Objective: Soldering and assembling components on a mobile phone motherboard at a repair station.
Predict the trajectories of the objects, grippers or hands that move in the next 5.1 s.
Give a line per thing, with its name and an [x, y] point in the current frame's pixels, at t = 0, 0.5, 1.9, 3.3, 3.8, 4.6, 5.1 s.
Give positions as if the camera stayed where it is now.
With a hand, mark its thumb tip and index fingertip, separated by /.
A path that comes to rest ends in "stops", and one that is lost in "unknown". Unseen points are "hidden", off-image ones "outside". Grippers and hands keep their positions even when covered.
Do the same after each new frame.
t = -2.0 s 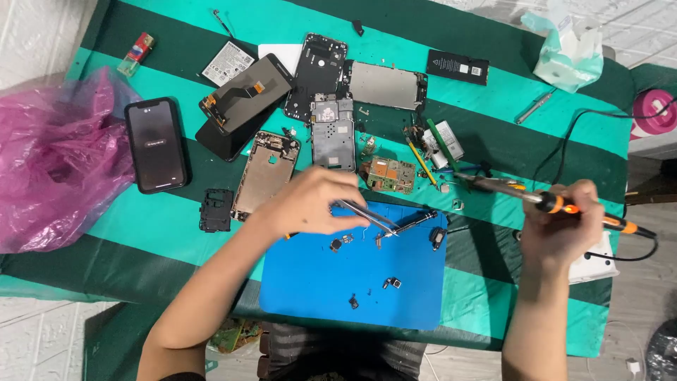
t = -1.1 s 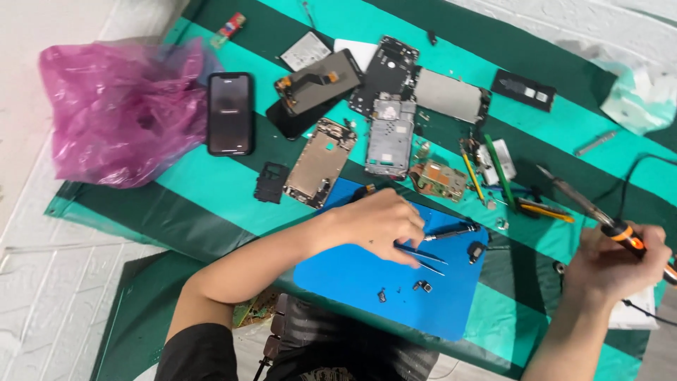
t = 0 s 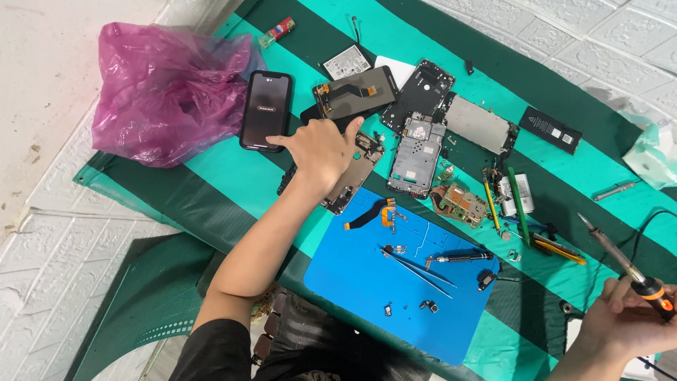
orange and black soldering iron: [647, 288] [652, 292] [604, 275] [587, 271] [608, 275] [579, 269] [571, 275]
metal tweezers: [418, 270] [418, 270] [418, 270] [433, 281] [452, 215] [440, 177] [439, 174]
smartphone in black case: [267, 111] [267, 111] [273, 88] [270, 110] stops
left hand: [362, 117]/[330, 152] [360, 114]/[326, 145] [293, 94]/[240, 46] [420, 281]/[413, 269] [443, 215]/[442, 214] [429, 174]/[437, 171] [424, 172]/[438, 158]
right hand: outside/[648, 293] outside/[653, 296] [630, 271]/[621, 286] [615, 264]/[601, 273] [636, 271]/[620, 281] [613, 264]/[589, 266] [599, 266]/[589, 279]

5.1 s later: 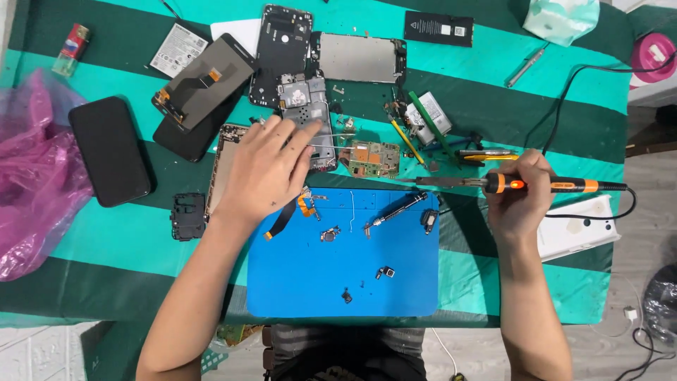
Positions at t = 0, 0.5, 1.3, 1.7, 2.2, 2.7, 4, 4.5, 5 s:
orange and black soldering iron: [500, 183] [490, 182] [504, 172] [522, 165] [508, 167] [486, 177] [479, 196] [481, 197] [466, 196]
metal tweezers: [328, 140] [331, 141] [348, 154] [354, 154] [354, 157] [352, 158] stops
left hand: [310, 147]/[318, 123] [315, 146]/[319, 134] [332, 157]/[340, 143] [336, 158]/[342, 144] [340, 162]/[346, 150] [340, 161]/[344, 145] [334, 157]/[341, 144] stops
right hand: [523, 163]/[518, 180] [509, 163]/[500, 179] [527, 159]/[513, 166] [555, 154]/[526, 159] [532, 149]/[513, 157] [507, 165]/[494, 174] [495, 191]/[493, 192] [498, 193]/[495, 195] [475, 194]/[471, 190]

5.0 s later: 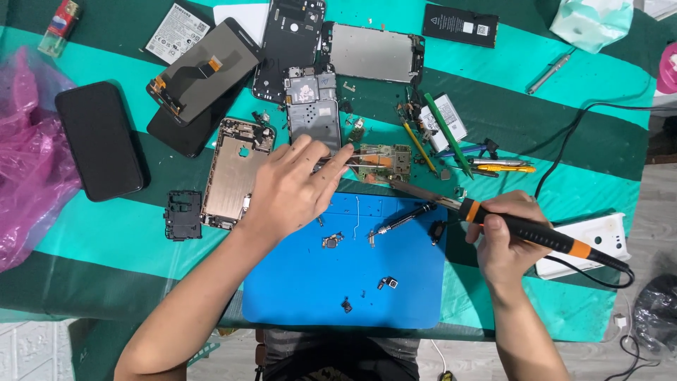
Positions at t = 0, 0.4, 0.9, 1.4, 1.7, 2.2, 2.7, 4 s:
orange and black soldering iron: [481, 215] [474, 210] [478, 211] [478, 207] [484, 205] [504, 200] [536, 198] [546, 194]
metal tweezers: [358, 160] [358, 160] [354, 161] [354, 161] [356, 162] [357, 162] [351, 153] [375, 174]
left hand: [344, 164]/[351, 149] [343, 165]/[353, 152] [342, 165]/[348, 155] [342, 164]/[348, 154] [343, 165]/[349, 154] [346, 166]/[351, 145] [337, 157]/[345, 141] [360, 183]/[372, 165]
right hand: [492, 214]/[487, 208] [481, 209]/[479, 205] [486, 204]/[481, 199] [489, 200]/[484, 195] [495, 198]/[489, 194] [522, 192]/[511, 196] [561, 191]/[549, 198] [576, 187]/[558, 194]

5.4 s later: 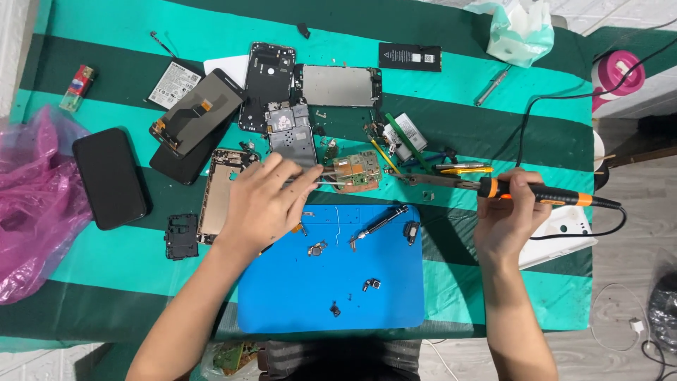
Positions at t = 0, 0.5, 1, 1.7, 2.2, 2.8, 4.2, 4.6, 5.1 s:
orange and black soldering iron: [497, 188] [475, 188] [469, 190] [485, 187] [480, 190] [486, 189] [537, 165] stops
metal tweezers: [326, 179] [321, 163] [319, 165] [300, 172] [304, 174] [305, 173] [305, 185] [312, 187] [315, 189]
left hand: [314, 181]/[316, 175] [308, 168]/[308, 163] [312, 172]/[313, 166] [298, 172]/[294, 178] [298, 173]/[299, 179] [299, 170]/[299, 175] [304, 176]/[297, 186] [310, 177]/[304, 185] [310, 178]/[307, 185]
right hand: [520, 178]/[509, 185] [488, 174]/[478, 180] [482, 175]/[473, 182] [504, 172]/[496, 181] [494, 175]/[483, 182] [506, 175]/[494, 182] [568, 161]/[538, 156] stops

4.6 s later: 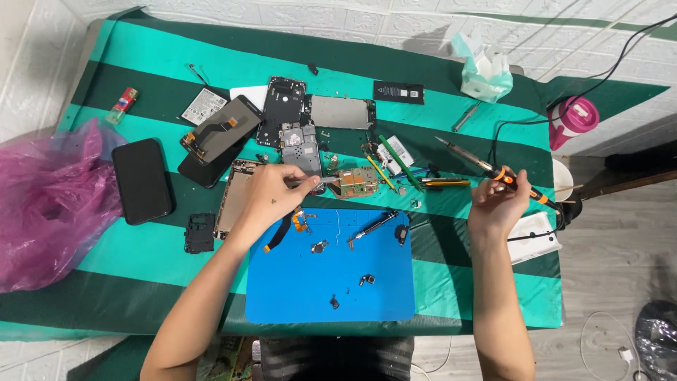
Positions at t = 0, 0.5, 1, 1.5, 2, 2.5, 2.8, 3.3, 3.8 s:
orange and black soldering iron: [506, 178] [505, 178] [501, 178] [509, 177] [529, 177] [584, 192] [596, 192] [579, 199] [575, 198]
metal tweezers: [320, 180] [322, 183] [335, 247] [307, 252] stops
green phone motherboard: [359, 181] [361, 183] [367, 270] stops
reddish-brown brick piece: [335, 188] [335, 188] [335, 188] [335, 188] [361, 184] [434, 156] [487, 140] [461, 125] [461, 125]
left hand: [316, 179]/[310, 187] [315, 181]/[312, 188] [328, 240]/[322, 245] [331, 213]/[323, 174] [360, 204]/[358, 155] [431, 175]/[435, 126] [490, 150]/[485, 114] [461, 120]/[456, 108] [392, 138]/[396, 123]
right hand: [525, 172]/[503, 169] [524, 173]/[503, 170] [521, 172]/[499, 171] [529, 175]/[509, 172] [554, 179]/[532, 173] [610, 206]/[591, 195] [617, 208]/[589, 202] [600, 206]/[572, 201] [599, 206]/[571, 201]

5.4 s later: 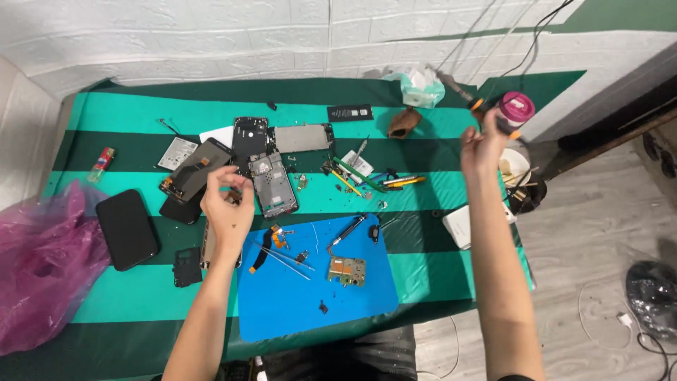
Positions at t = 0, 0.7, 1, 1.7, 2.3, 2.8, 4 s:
orange and black soldering iron: [481, 108] [579, 15] [530, 59] [444, 137] [433, 140] stops
left hand: [244, 183]/[236, 170] [258, 191]/[249, 177] [260, 191]/[252, 178] [261, 192]/[262, 188] [266, 197]/[269, 197] [266, 196]/[268, 196] [330, 237]/[323, 243]
right hand: [493, 104]/[493, 113] [541, 74]/[533, 80] unknown

